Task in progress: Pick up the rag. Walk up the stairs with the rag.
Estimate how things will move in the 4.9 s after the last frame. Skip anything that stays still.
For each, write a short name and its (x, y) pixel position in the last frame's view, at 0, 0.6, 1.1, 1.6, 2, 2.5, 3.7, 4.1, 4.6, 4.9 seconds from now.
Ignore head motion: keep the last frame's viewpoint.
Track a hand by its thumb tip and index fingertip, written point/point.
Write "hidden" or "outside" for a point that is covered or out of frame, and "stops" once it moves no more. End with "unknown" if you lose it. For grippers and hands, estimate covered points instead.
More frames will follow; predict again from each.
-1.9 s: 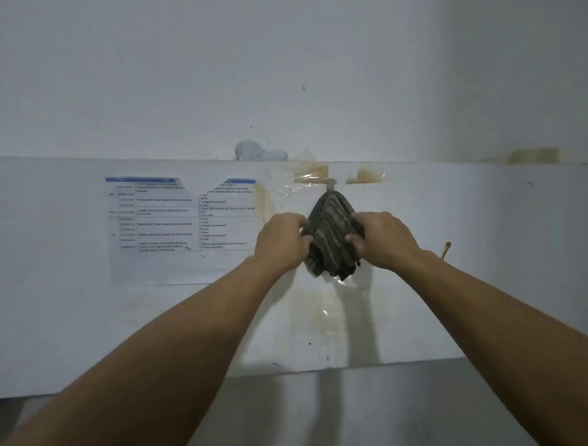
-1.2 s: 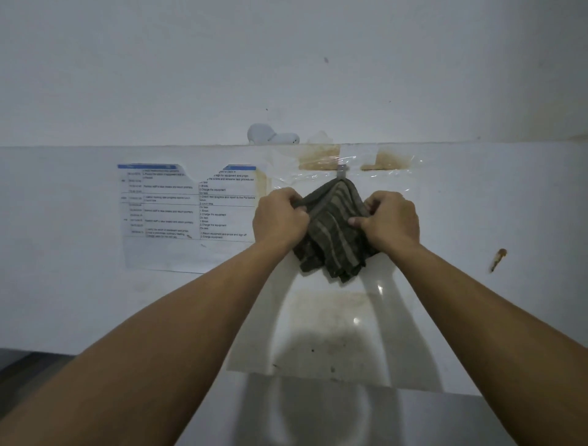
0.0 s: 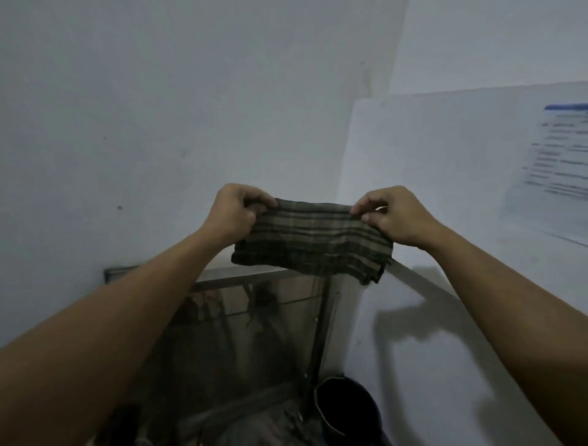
green striped rag: (313, 237) (53, 251) outside hidden hidden hidden hidden hidden hidden hidden
left hand: (262, 205)/(275, 206) outside outside unknown
right hand: (366, 220)/(353, 217) (105, 238)/(89, 216) outside unknown

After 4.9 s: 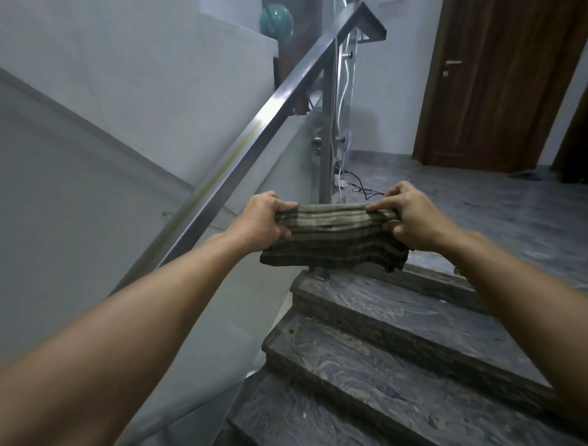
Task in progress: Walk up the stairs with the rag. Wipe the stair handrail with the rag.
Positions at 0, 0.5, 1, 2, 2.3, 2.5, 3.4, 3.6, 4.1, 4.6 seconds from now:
green striped rag: (334, 235) (292, 142) (267, 114) (273, 105) (262, 118) (258, 127) (209, 196) (190, 220) (92, 345) outside
left hand: (291, 231)/(294, 199) (262, 142)/(254, 118) (249, 120)/(236, 124) (278, 123)/(256, 107) (265, 133)/(244, 123) (257, 137)/(237, 132) (207, 217)/(172, 196) (187, 246)/(149, 225) (87, 385)/(37, 355) outside
right hand: (385, 224)/(368, 209) (328, 118)/(313, 113) (280, 82)/(265, 83) (297, 107)/(276, 82) (281, 118)/(264, 96) (270, 119)/(253, 102) (224, 184)/(204, 166) (205, 208)/(184, 190) (104, 332)/(81, 301) outside

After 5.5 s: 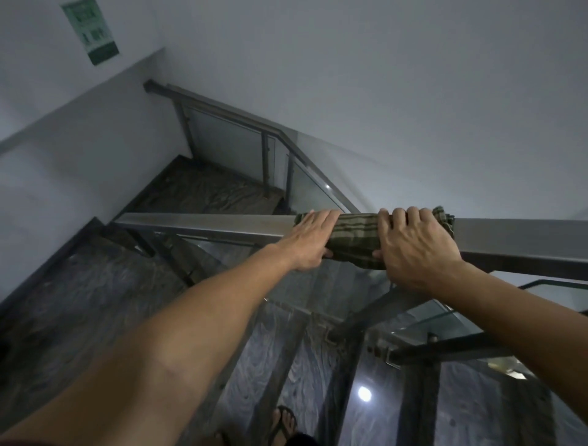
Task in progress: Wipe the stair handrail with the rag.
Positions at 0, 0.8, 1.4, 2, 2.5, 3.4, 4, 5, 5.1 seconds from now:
green striped rag: (360, 237) (244, 230) (198, 227) (162, 224) (144, 222) (125, 221) (126, 223) (129, 224) (133, 227)
left hand: (333, 253)/(341, 209) (233, 241)/(238, 209) (191, 237)/(196, 209) (158, 233)/(162, 208) (140, 230)/(144, 207) (124, 229)/(127, 209) (127, 235)/(136, 219) (128, 235)/(141, 229) (130, 234)/(142, 231)
right hand: (375, 247)/(393, 215) (241, 235)/(257, 213) (190, 231)/(205, 215) (155, 228)/(169, 212) (135, 226)/(148, 210) (113, 223)/(130, 210) (113, 222)/(128, 211) (109, 222)/(124, 214) (121, 230)/(124, 216)

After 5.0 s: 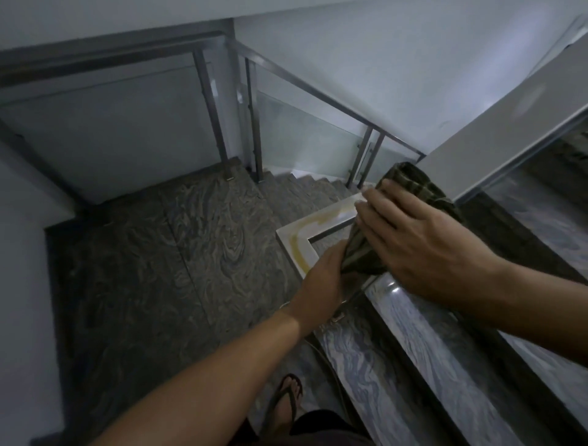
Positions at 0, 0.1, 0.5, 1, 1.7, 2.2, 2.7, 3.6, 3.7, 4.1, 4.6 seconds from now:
green striped rag: (377, 230) (368, 239) (316, 279) (301, 272) (305, 264) (302, 258) (307, 247) (326, 220) (328, 219) (340, 212) (347, 206)
left hand: (366, 269)/(356, 240) (347, 273)/(345, 248) (283, 272)/(295, 263) (278, 248)/(293, 248) (284, 255)/(316, 240) (291, 244)/(315, 237) (309, 233)/(335, 218) (344, 215)/(366, 215) (346, 216)/(369, 216) (356, 209)/(378, 210) (364, 204)/(383, 204)
right hand: (388, 251)/(359, 210) (380, 261)/(354, 222) (336, 302)/(328, 269) (288, 296)/(320, 273) (306, 287)/(326, 280) (298, 272)/(324, 271) (294, 261)/(313, 259) (294, 217)/(322, 221) (296, 213)/(325, 220) (309, 208)/(336, 208) (315, 198)/(342, 206)

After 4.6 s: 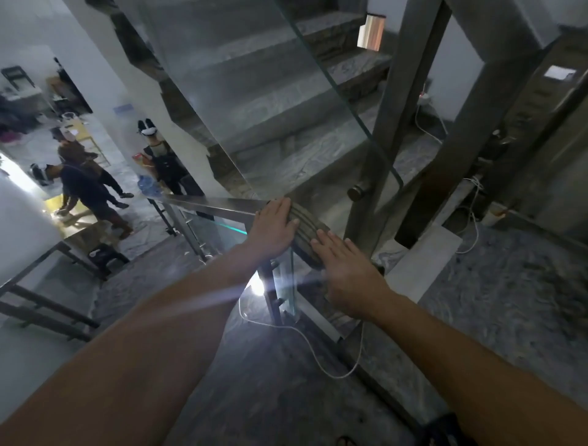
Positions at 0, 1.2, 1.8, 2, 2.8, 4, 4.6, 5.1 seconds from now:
green striped rag: (308, 235) (417, 270) (423, 270) (417, 280) (370, 341) (403, 416) (503, 414) outside
left hand: (297, 218)/(287, 201) (410, 288)/(380, 259) (421, 301)/(389, 273) (412, 314)/(388, 283) (335, 370)/(333, 357) (333, 405)/(328, 394) (417, 401)/(411, 385) (534, 350)/(531, 341)
right hand: (322, 273)/(315, 240) (447, 277)/(429, 247) (461, 267)/(427, 243) (457, 283)/(420, 253) (403, 341)/(385, 325) (471, 435)/(445, 396) (563, 402)/(564, 406) outside

